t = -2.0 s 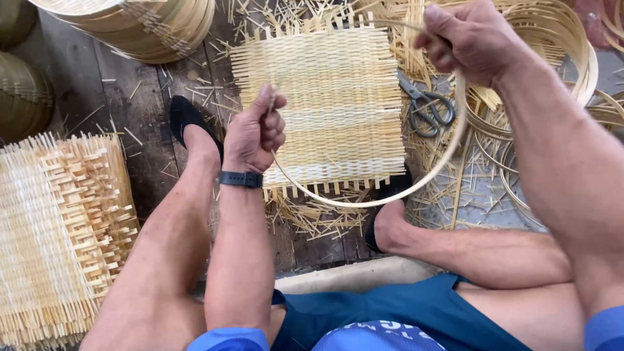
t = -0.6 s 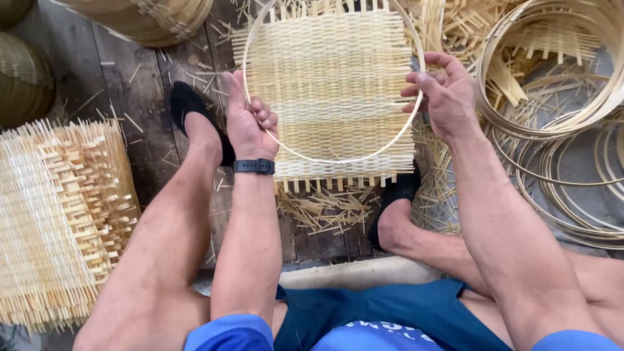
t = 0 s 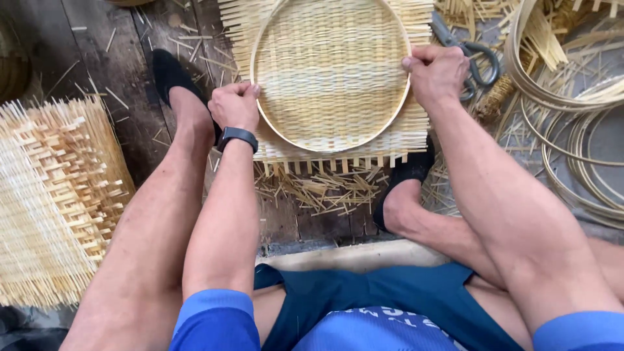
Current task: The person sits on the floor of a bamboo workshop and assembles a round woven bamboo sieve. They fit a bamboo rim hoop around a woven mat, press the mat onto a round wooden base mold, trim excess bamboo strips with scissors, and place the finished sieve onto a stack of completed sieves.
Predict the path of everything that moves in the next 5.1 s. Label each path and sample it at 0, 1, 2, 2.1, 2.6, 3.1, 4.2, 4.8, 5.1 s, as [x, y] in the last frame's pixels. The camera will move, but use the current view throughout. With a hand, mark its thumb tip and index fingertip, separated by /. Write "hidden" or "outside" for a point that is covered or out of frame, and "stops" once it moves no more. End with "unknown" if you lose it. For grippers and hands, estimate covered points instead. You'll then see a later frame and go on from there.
bamboo rim hoop: [331, 70] [333, 70] [347, 75] [343, 75] [353, 70] [342, 81] [335, 84] [343, 79] [331, 90]
woven bamboo mat: [330, 73] [330, 73] [340, 66] [336, 63] [354, 63] [344, 75] [332, 81] [337, 81] [330, 88]
left hand: [256, 86]/[247, 83] [264, 87]/[259, 91] [301, 8]/[296, 23] outside/[295, 10] outside/[313, 2] outside/[316, 8] [261, 34]/[268, 53] [256, 49]/[268, 73] [246, 59]/[257, 84]
right hand: [407, 61]/[413, 49] [406, 63]/[412, 55] [310, 144]/[301, 112] [308, 159]/[300, 120] outside outside/[383, 36] [269, 16]/[302, 29] [257, 39]/[279, 30] outside

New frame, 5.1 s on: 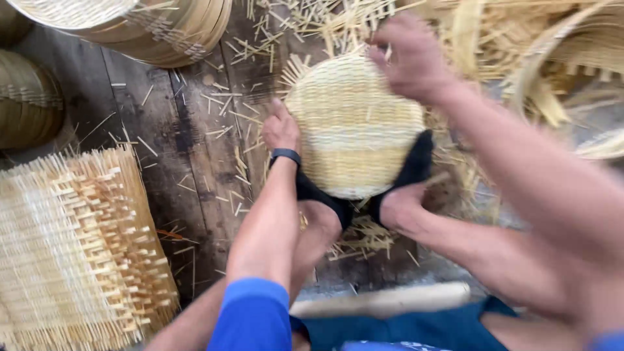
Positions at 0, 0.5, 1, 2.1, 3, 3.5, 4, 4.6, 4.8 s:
bamboo rim hoop: [353, 125] [341, 101] [357, 117] [346, 132] [334, 142] [338, 146] [345, 135] [346, 137] [350, 139]
woven bamboo mat: [353, 125] [341, 101] [357, 117] [346, 132] [334, 142] [338, 146] [345, 135] [346, 137] [350, 139]
round wooden mold: hidden hidden hidden [346, 132] [334, 142] [338, 146] [345, 135] [346, 137] [350, 139]
grey metal scissors: [481, 95] [481, 95] [481, 95] [469, 92] [523, 86] [466, 135] [428, 137] [432, 116] [417, 105]
left hand: [275, 99]/[282, 119] [270, 97]/[255, 99] [284, 103]/[288, 101] [273, 122]/[265, 129] [371, 157]/[324, 103] [373, 159]/[326, 105] [382, 138]/[317, 104] [381, 151]/[338, 97] [381, 157]/[344, 97]
right hand: [374, 53]/[378, 43] [381, 126]/[384, 125] [430, 123]/[430, 124] [462, 109]/[473, 102] [484, 130]/[473, 128] [441, 159]/[449, 163] [439, 154]/[450, 165] [444, 118]/[463, 121] [431, 109]/[455, 103]

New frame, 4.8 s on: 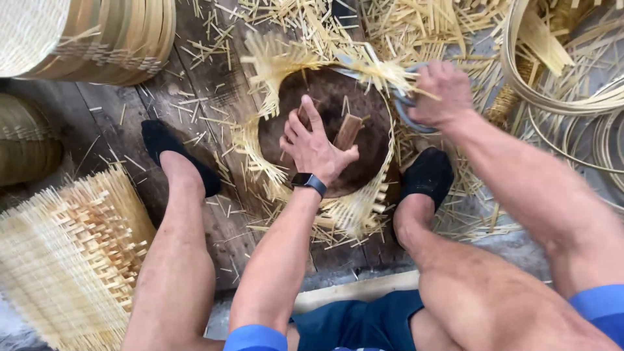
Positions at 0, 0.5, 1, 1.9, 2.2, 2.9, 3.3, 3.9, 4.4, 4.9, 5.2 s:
bamboo rim hoop: [326, 133] [326, 135] [326, 136] [329, 147] [330, 144] [337, 155] [342, 152] [345, 158] [327, 142] [324, 133] [315, 136]
woven bamboo mat: [326, 133] [326, 135] [326, 136] [329, 147] [330, 144] [339, 154] [343, 150] [346, 157] [327, 143] [323, 134] [315, 137]
round wooden mold: [326, 133] [326, 135] [326, 136] [329, 147] [330, 144] [337, 155] [342, 152] [345, 158] [327, 142] [324, 133] [315, 136]
grey metal scissors: [395, 86] [398, 93] [399, 85] [389, 97] [393, 84] [414, 82] [414, 86] [401, 87] [382, 77] [382, 65] [401, 77]
left hand: [355, 150]/[302, 95] [354, 159]/[310, 95] [342, 173]/[327, 98] [361, 122]/[349, 125] [370, 140]/[355, 132] [367, 155]/[315, 124] [370, 169]/[335, 121] [361, 183]/[355, 129] [342, 171]/[354, 128] [333, 167]/[355, 138] [339, 127]/[292, 118]
right hand: [406, 90]/[431, 79] [416, 98]/[437, 99] [422, 90]/[435, 93] [410, 104]/[425, 71] [412, 99]/[420, 77] [430, 92]/[434, 84] [436, 90]/[441, 84] [417, 89]/[421, 73] [411, 82]/[414, 71] [407, 63]/[411, 61] [426, 84]/[434, 77]

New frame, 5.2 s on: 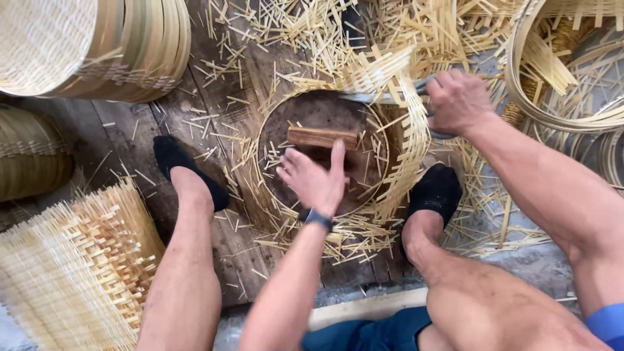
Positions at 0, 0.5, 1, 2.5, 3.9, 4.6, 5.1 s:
bamboo rim hoop: [324, 154] [323, 153] [326, 154] [311, 166] [328, 161] [336, 156] [339, 164]
round wooden mold: [324, 154] [323, 153] [326, 154] [311, 166] [328, 161] [336, 156] [339, 164]
grey metal scissors: [408, 96] [392, 98] [394, 98] outside [454, 118] stops
woven bamboo offcut strip: [411, 127] [411, 127] [411, 127] [425, 138] [414, 156] hidden hidden
left hand: [346, 146]/[300, 138] [362, 140]/[297, 137] [363, 163]/[308, 134] [391, 184]/[375, 159] [312, 106]/[302, 99] [347, 94]/[335, 96] [301, 105]/[293, 111]
right hand: [433, 102]/[442, 94] [420, 110]/[434, 99] [420, 107]/[431, 102] outside [408, 151]/[435, 157] [393, 143]/[398, 135] [395, 150]/[402, 142]

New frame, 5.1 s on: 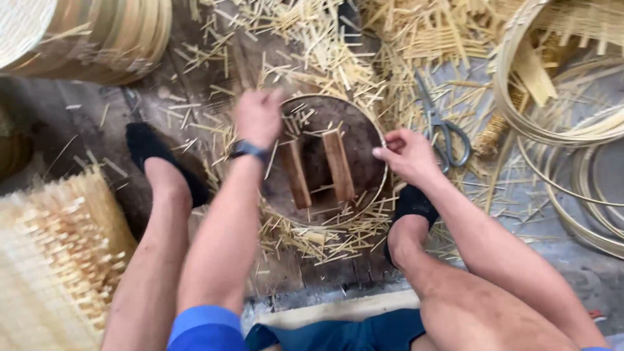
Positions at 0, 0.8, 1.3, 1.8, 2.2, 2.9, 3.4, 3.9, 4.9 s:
bamboo rim hoop: [322, 161] [322, 147] [316, 128] [323, 141] [347, 99] [251, 116] [311, 124] [317, 96] outside
woven bamboo mat: hidden hidden hidden hidden [337, 83] [251, 108] [311, 121] [318, 95] outside
round wooden mold: [322, 161] [320, 150] [315, 131] [323, 145] [358, 122] [390, 165] hidden hidden [307, 128]
left hand: [283, 94]/[274, 99] [267, 178]/[267, 181] [319, 196]/[311, 199] [270, 176]/[275, 179] [311, 154]/[285, 125] [137, 111]/[175, 95] [223, 84]/[237, 99] [338, 185]/[351, 158] [20, 55]/[20, 21]
right hand: [379, 148]/[386, 140] [384, 159]/[390, 157] [382, 140]/[387, 137] [343, 147]/[352, 128] [327, 147]/[338, 114] [396, 175]/[381, 157] [389, 188]/[379, 174] [385, 183]/[378, 177] [387, 186]/[382, 179]

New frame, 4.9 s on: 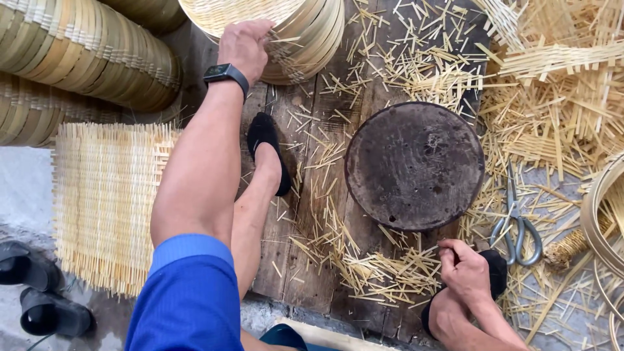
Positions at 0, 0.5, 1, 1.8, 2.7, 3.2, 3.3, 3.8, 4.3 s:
woven bamboo mat: [109, 205] [119, 195] [125, 196] [421, 168] [411, 157] [411, 163] stops
bamboo rim hoop: hidden hidden hidden hidden outside outside outside [484, 220] [476, 257]
left hand: [253, 34]/[269, 18] [194, 212]/[133, 187] [170, 199]/[160, 190] [392, 251]/[396, 235] [342, 164]/[329, 148] [309, 131]/[284, 119] [312, 130]/[287, 117] [400, 121]/[418, 132] [410, 162]/[406, 190]
right hand: [446, 250]/[442, 241] [440, 248]/[437, 241] [444, 245]/[441, 238] [525, 202]/[494, 187] [594, 215]/[618, 221] [603, 236]/[611, 238] outside [546, 334]/[544, 286] [450, 170]/[508, 197]

